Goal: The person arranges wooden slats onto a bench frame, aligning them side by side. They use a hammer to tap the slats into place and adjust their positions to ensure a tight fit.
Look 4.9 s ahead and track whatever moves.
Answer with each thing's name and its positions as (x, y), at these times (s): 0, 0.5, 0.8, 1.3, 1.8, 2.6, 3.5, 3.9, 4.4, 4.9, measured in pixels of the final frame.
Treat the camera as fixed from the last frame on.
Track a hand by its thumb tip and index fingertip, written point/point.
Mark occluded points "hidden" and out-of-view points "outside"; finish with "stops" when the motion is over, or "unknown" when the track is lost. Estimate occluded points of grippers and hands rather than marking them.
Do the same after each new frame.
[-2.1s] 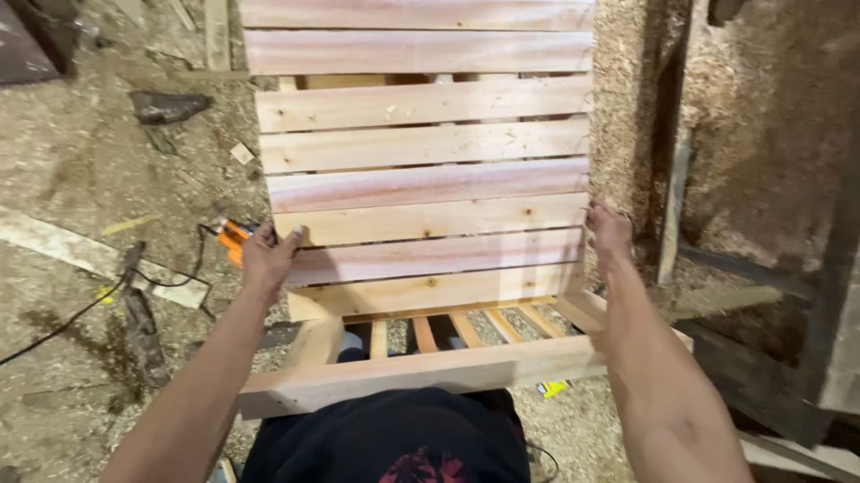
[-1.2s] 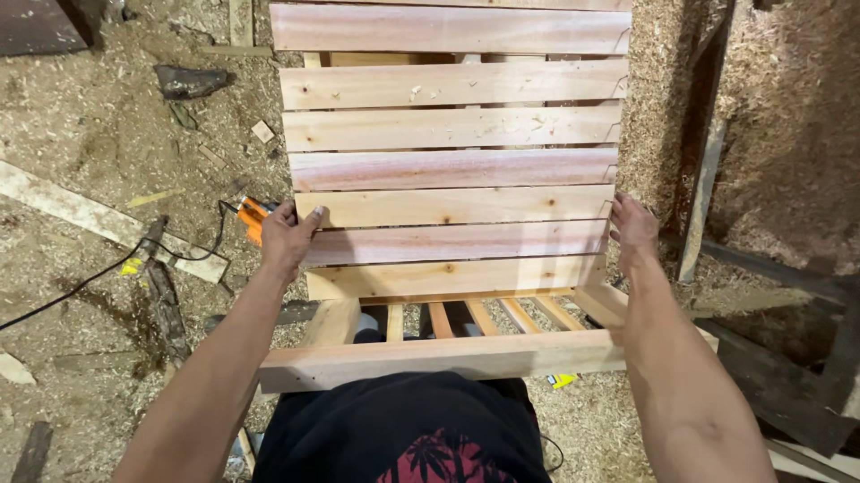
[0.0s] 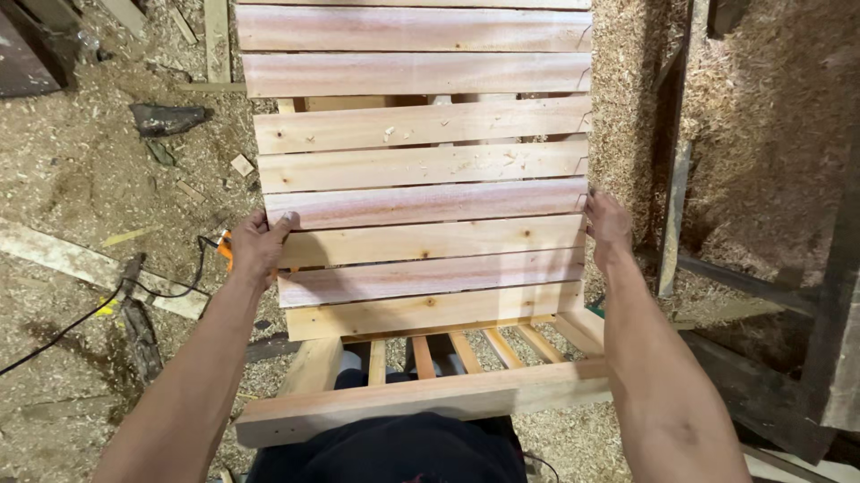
pale cream wooden slat: (423, 166) (423, 166) (421, 187) (423, 194) (429, 169) stops
left hand: (293, 217)/(288, 212) (297, 216)/(292, 212) (294, 189)/(284, 196) (298, 203)/(293, 199) (297, 189)/(274, 183) (314, 241)/(300, 229) (314, 288)/(289, 273) (314, 281)/(292, 266) (313, 280)/(289, 264) (313, 282)/(280, 262)
right hand: (599, 193)/(595, 186) (597, 195)/(590, 191) (576, 173)/(570, 165) (594, 179)/(586, 172) (605, 168)/(604, 164) (600, 211)/(594, 213) (584, 247)/(581, 269) (590, 241)/(580, 262) stops

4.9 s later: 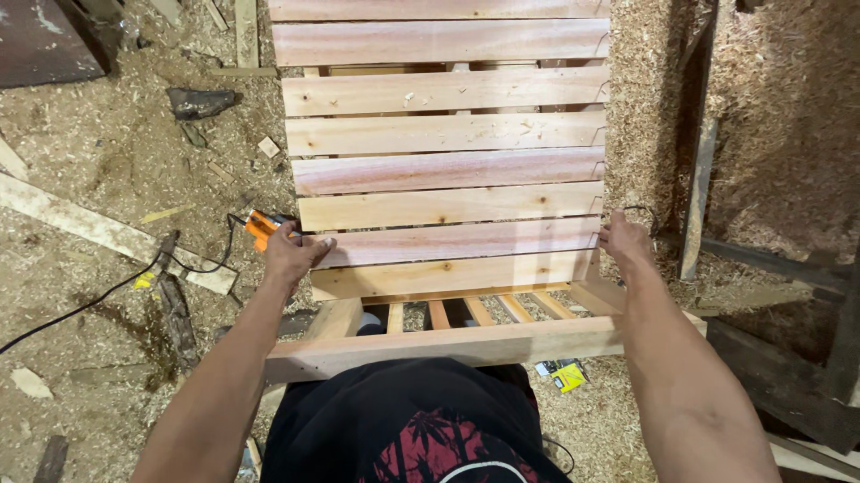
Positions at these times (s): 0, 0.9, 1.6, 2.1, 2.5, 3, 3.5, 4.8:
left hand: (334, 242)/(303, 222) (325, 201)/(315, 195) (330, 203)/(323, 197) (330, 203)/(322, 199) (330, 201)/(324, 192) (326, 205)/(314, 194) (318, 199)/(300, 192) (317, 178)/(314, 173)
right hand: (616, 207)/(606, 224) (622, 186)/(612, 191) (627, 182)/(604, 190) (628, 179)/(615, 188) (631, 178)/(613, 186) (636, 180)/(616, 188) (631, 173)/(625, 175) (634, 161)/(620, 166)

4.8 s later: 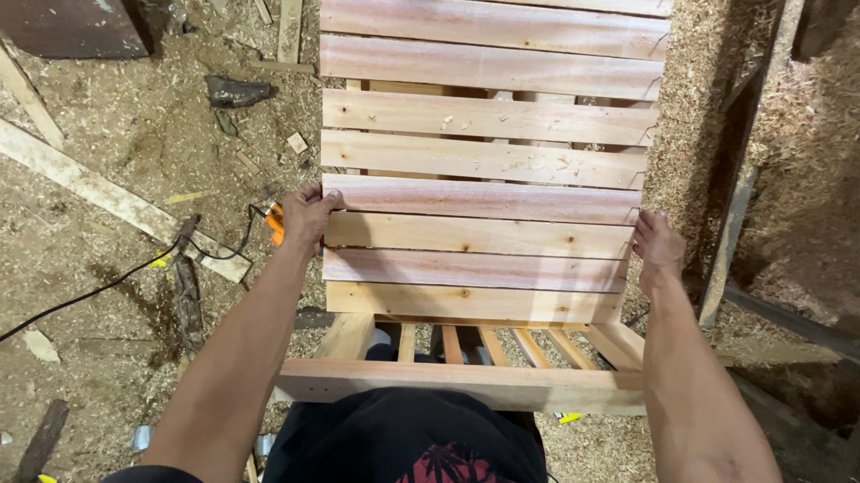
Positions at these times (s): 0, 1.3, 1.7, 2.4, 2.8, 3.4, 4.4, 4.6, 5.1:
left hand: (343, 191)/(340, 185) (368, 154)/(317, 138) (367, 156)/(316, 142) (348, 125)/(308, 105) (347, 118)/(340, 120) (346, 121)/(339, 108) (347, 119)/(326, 104) (346, 119)/(326, 105) (345, 121)/(336, 108)
right hand: (662, 212)/(646, 213) (659, 167)/(642, 173) (683, 167)/(653, 171) (698, 141)/(678, 141) (698, 136)/(671, 143) (706, 141)/(671, 146) (693, 134)/(668, 140) stops

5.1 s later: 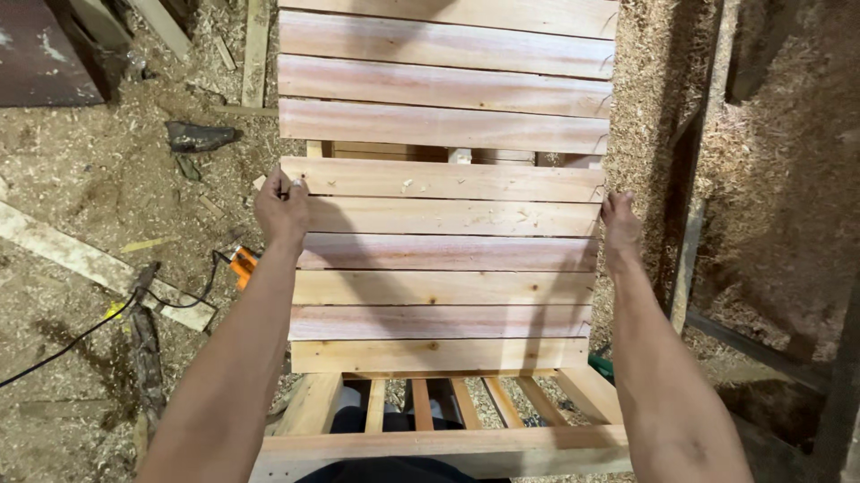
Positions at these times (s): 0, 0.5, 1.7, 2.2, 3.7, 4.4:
left hand: (300, 181)/(291, 169) (298, 179)/(275, 164) (436, 265)/(422, 216) (417, 228)/(402, 180) (206, 128)/(189, 59) outside
right hand: (632, 189)/(614, 190) (621, 190)/(621, 191) (449, 254)/(471, 212) (471, 207)/(489, 179) (427, 110)/(440, 97) outside

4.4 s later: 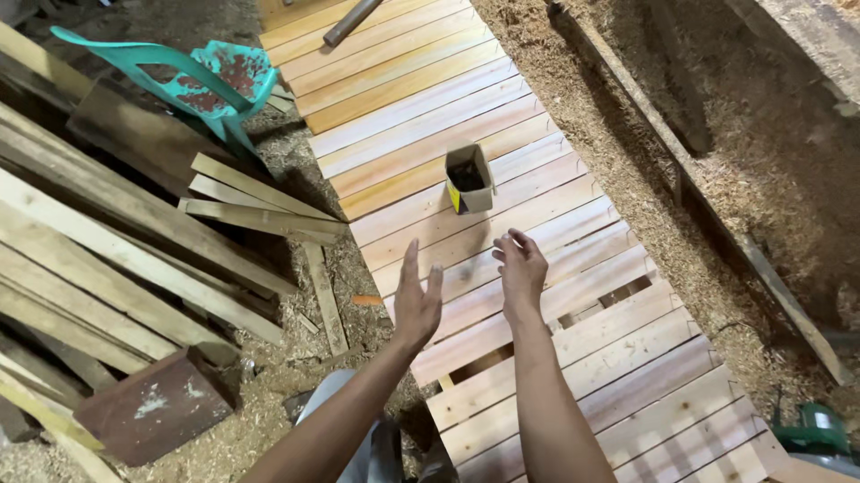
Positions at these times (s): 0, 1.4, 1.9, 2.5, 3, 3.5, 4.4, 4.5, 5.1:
small open yellow and black cardboard box: (469, 180) (414, 113) (408, 119) stops
left hand: (438, 265)/(413, 239) (377, 125)/(373, 121) (409, 199)/(397, 178) (435, 349)/(396, 339) (444, 411)/(409, 405) (442, 417)/(415, 400) (509, 401)/(528, 362) stops
right hand: (507, 236)/(509, 230) (431, 137)/(435, 146) (509, 202)/(516, 199) (633, 299)/(640, 294) (652, 326)/(699, 295) (650, 322)/(693, 290) (644, 322)/(687, 290) stops

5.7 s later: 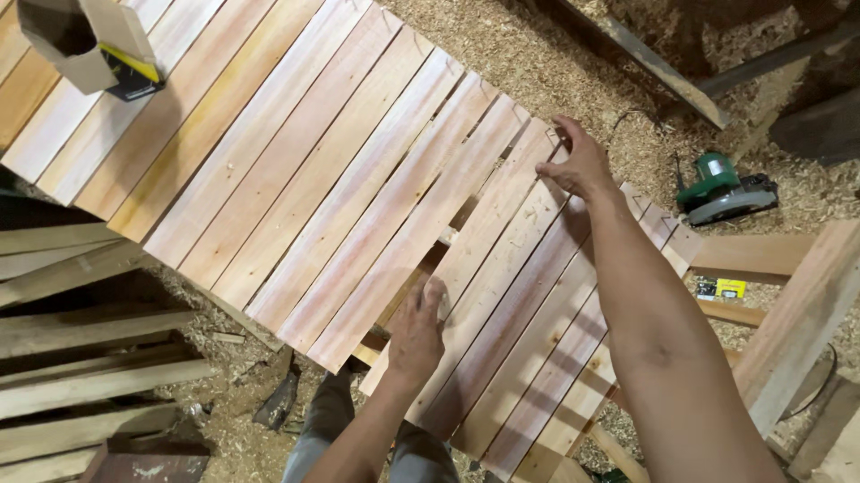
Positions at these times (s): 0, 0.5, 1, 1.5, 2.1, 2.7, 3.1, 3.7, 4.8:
left hand: (438, 324)/(438, 283) (436, 324)/(439, 284) (397, 312)/(379, 269) (395, 315)/(386, 270) (396, 314)/(386, 272) (379, 305)/(375, 290) (381, 306)/(378, 294) (380, 305)/(377, 291) (376, 301)/(355, 270)
right hand: (531, 172)/(554, 116) (534, 174)/(555, 117) (501, 145)/(529, 91) (499, 148)/(526, 91) (499, 150)/(528, 95) (500, 148)/(528, 96) (503, 148)/(529, 95) (502, 150)/(529, 93) (493, 127)/(516, 77)

